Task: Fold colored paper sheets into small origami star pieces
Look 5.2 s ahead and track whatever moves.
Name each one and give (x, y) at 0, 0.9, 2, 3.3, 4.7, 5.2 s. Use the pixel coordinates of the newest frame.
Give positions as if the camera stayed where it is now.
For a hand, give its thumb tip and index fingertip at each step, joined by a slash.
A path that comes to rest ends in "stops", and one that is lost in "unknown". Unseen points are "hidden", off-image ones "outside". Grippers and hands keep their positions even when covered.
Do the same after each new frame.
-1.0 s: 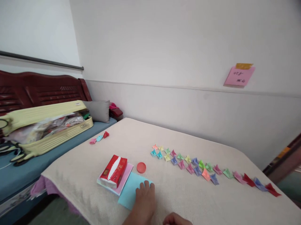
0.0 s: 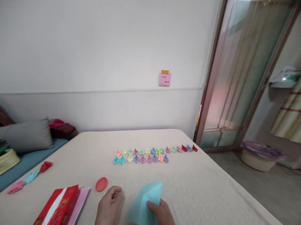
light blue paper sheet: (145, 205) (142, 205) (144, 193) (145, 201) stops
left hand: (124, 192)/(123, 191) (131, 201)/(134, 193) (138, 197)/(138, 191) (142, 205)/(139, 190) (144, 207)/(138, 190) (146, 207)/(145, 212)
right hand: (148, 202)/(149, 207) (160, 190)/(154, 185) (154, 196)/(162, 183) (151, 220)/(147, 206) (151, 203)/(153, 193) (153, 206)/(153, 196)

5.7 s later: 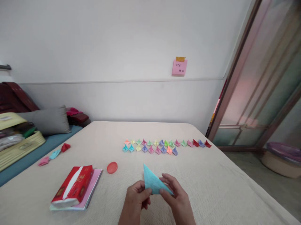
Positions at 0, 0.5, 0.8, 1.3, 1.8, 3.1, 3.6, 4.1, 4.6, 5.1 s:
light blue paper sheet: (154, 183) (155, 183) (154, 182) (155, 187) (156, 185) (155, 198) (153, 193) (154, 195) (155, 196) (157, 198)
left hand: (153, 187)/(152, 192) (153, 187)/(153, 190) (152, 186)/(152, 187) (153, 187)/(152, 184) (154, 187)/(154, 184) (140, 198)/(144, 171) (142, 198)/(147, 201) (150, 199)/(148, 194) (151, 195)/(148, 196) (152, 193)/(156, 191)
right hand: (160, 187)/(162, 179) (162, 190)/(162, 181) (165, 190)/(163, 181) (166, 194)/(164, 188) (165, 194)/(161, 190) (165, 201)/(158, 204) (165, 207)/(157, 209) (161, 195)/(168, 200) (160, 198)/(163, 195) (160, 192)/(160, 195)

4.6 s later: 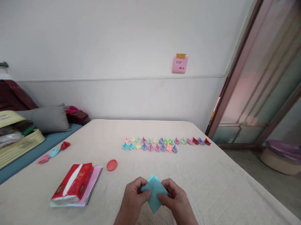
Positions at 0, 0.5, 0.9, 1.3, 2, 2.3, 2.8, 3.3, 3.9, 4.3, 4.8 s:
light blue paper sheet: (154, 193) (156, 195) (157, 193) (156, 193) (156, 190) (157, 189) (156, 189) (156, 187) (162, 190) stops
left hand: (151, 192)/(148, 193) (152, 190)/(155, 188) (147, 194)/(154, 198) (145, 194)/(152, 200) (155, 192)/(154, 190) (152, 190)/(155, 188) (146, 192)/(153, 198) (154, 197)/(153, 198) (156, 200)/(156, 203) (160, 195)/(153, 186) (150, 183)/(152, 194)
right hand: (159, 195)/(162, 192) (159, 189)/(160, 191) (164, 195)/(163, 197) (164, 201)/(162, 201) (161, 192)/(160, 187) (163, 191)/(162, 190) (166, 195)/(162, 196) (162, 189)/(166, 199) (160, 194)/(161, 197) (159, 191)/(159, 192) (159, 192)/(158, 193)

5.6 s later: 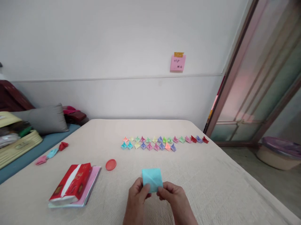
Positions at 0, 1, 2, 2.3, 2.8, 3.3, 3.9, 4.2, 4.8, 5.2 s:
light blue paper sheet: (152, 179) (152, 193) (157, 194) (158, 190) (157, 194) (156, 197) (157, 198) (157, 195) (156, 191) (152, 188)
left hand: (151, 182)/(152, 187) (147, 181)/(150, 181) (152, 194)/(155, 195) (149, 193)/(157, 201) (151, 193)/(151, 182) (154, 193)/(154, 198) (153, 187)/(153, 199) (162, 198)/(158, 201) (157, 191)/(154, 198) (154, 188)/(150, 194)
right hand: (157, 188)/(160, 197) (159, 192)/(159, 196) (166, 192)/(163, 196) (161, 196)/(161, 182) (158, 193)/(157, 196) (157, 192)/(159, 200) (159, 192)/(161, 203) (158, 191)/(161, 200) (159, 189)/(162, 195) (162, 185)/(165, 195)

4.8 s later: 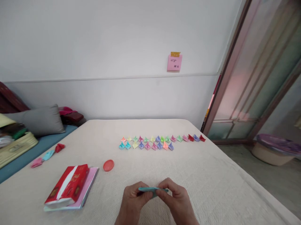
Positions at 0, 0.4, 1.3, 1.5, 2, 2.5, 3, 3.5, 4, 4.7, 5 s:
light blue paper sheet: (153, 191) (149, 188) (151, 185) (151, 185) (152, 188) (155, 187) (155, 194) (154, 191) (154, 189) (152, 186) (153, 185)
left hand: (154, 190)/(151, 198) (151, 187)/(147, 194) (148, 187)/(147, 183) (149, 187)/(148, 184) (147, 187)/(148, 183) (159, 197)/(157, 192) (152, 189)/(153, 194) (153, 191)/(153, 191) (150, 188)/(153, 188) (152, 193)/(146, 184) (152, 192)/(147, 185)
right hand: (156, 188)/(159, 194) (159, 184)/(162, 194) (163, 186)/(163, 181) (162, 187)/(161, 184) (160, 189)/(159, 189) (158, 186)/(161, 193) (158, 185)/(162, 195) (156, 187)/(162, 191) (158, 188)/(158, 188) (161, 192)/(159, 194) (156, 188)/(156, 187)

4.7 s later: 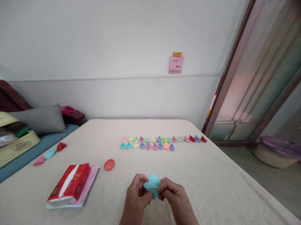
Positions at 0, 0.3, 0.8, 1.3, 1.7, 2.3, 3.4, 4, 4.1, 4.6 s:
left hand: (153, 193)/(147, 184) (153, 192)/(148, 185) (154, 186)/(154, 191) (153, 186)/(154, 195) (153, 185)/(152, 194) (155, 187)/(150, 193) (151, 191)/(156, 186) (156, 186)/(156, 188) (153, 183)/(153, 186) (153, 187)/(153, 187)
right hand: (162, 192)/(161, 195) (157, 188)/(157, 187) (157, 189)/(159, 193) (156, 189)/(160, 193) (158, 188)/(162, 194) (156, 189)/(158, 195) (159, 182)/(164, 193) (156, 186)/(158, 194) (157, 187)/(159, 193) (155, 187)/(153, 189)

